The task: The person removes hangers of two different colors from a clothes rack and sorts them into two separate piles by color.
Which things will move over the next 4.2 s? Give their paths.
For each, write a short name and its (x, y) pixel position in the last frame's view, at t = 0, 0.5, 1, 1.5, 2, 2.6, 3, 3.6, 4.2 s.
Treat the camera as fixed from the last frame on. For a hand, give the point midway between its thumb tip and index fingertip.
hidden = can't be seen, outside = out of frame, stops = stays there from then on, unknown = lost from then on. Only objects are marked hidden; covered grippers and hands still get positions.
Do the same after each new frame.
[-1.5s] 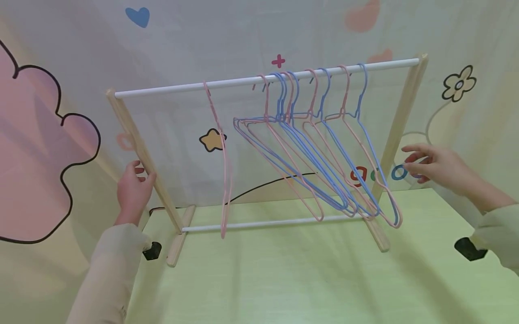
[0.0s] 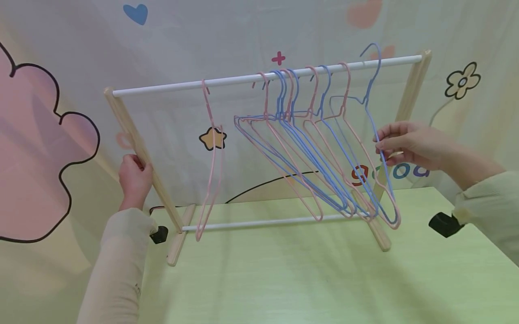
blue wire hanger: (367, 144) (391, 145) (415, 166) (420, 200) (410, 233) (397, 260) (383, 268) (377, 275) (371, 278)
right hand: (369, 147) (404, 149) (433, 176) (441, 209) (433, 234) (420, 257) (410, 269) (397, 268) (390, 267)

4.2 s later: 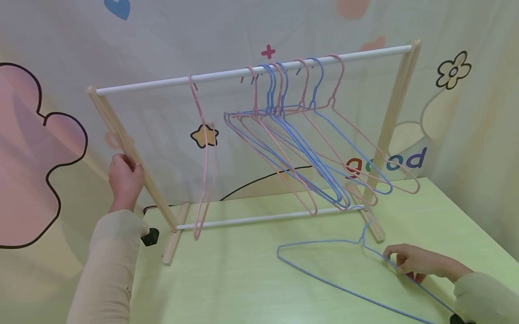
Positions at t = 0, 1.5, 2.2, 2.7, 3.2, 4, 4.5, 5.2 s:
pink wire hanger: (343, 138) (343, 138) (343, 138) (343, 138) (343, 138) (335, 139) (355, 126) (391, 149)
right hand: (384, 259) (387, 235) (397, 191) (394, 164) (377, 144) (356, 146) (379, 139) (415, 160)

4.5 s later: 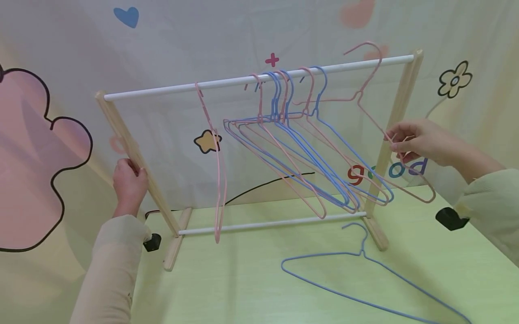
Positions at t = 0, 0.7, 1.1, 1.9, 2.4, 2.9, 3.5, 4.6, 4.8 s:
pink wire hanger: (362, 133) (395, 156) (396, 177) (373, 218) (347, 242) (317, 254) (285, 264) (244, 283) (238, 284)
right hand: (382, 146) (418, 167) (420, 185) (393, 222) (372, 241) (348, 251) (321, 258) (282, 270) (278, 271)

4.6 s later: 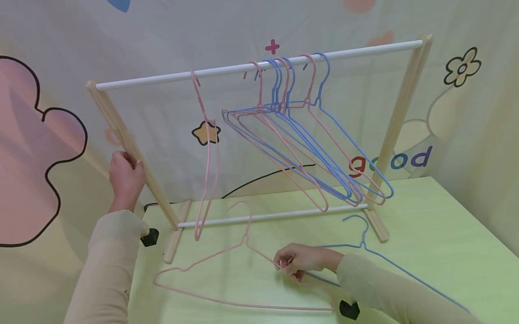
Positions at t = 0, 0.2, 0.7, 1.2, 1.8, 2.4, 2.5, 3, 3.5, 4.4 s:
pink wire hanger: (244, 276) (239, 277) (232, 278) (231, 278) (230, 280) (229, 283) stops
right hand: (283, 263) (278, 264) (270, 265) (268, 264) (269, 266) (267, 267) (266, 267) (270, 261) (283, 249) (330, 227)

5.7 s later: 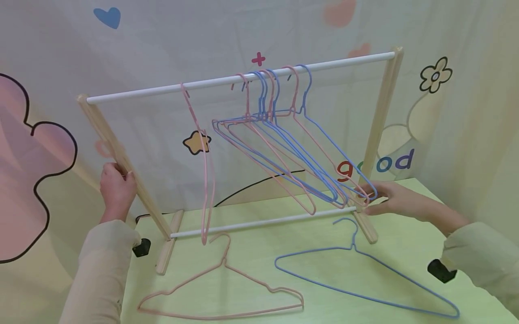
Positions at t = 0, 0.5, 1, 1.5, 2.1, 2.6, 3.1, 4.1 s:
blue wire hanger: (311, 144) (311, 144) (311, 144) (312, 143) (313, 142) (325, 129) (348, 139) (362, 183)
right hand: (355, 199) (363, 188) (357, 171) (341, 163) (345, 161) (363, 153) (390, 161) (407, 196)

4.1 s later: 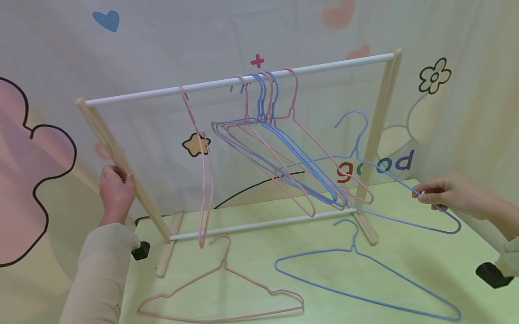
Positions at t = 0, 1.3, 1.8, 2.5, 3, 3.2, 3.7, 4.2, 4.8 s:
blue wire hanger: (362, 184) (356, 237) (353, 254) (357, 269) (358, 272) (357, 273) stops
right hand: (407, 197) (402, 246) (405, 260) (404, 267) (401, 271) (402, 274) (400, 272) (393, 255) (377, 208)

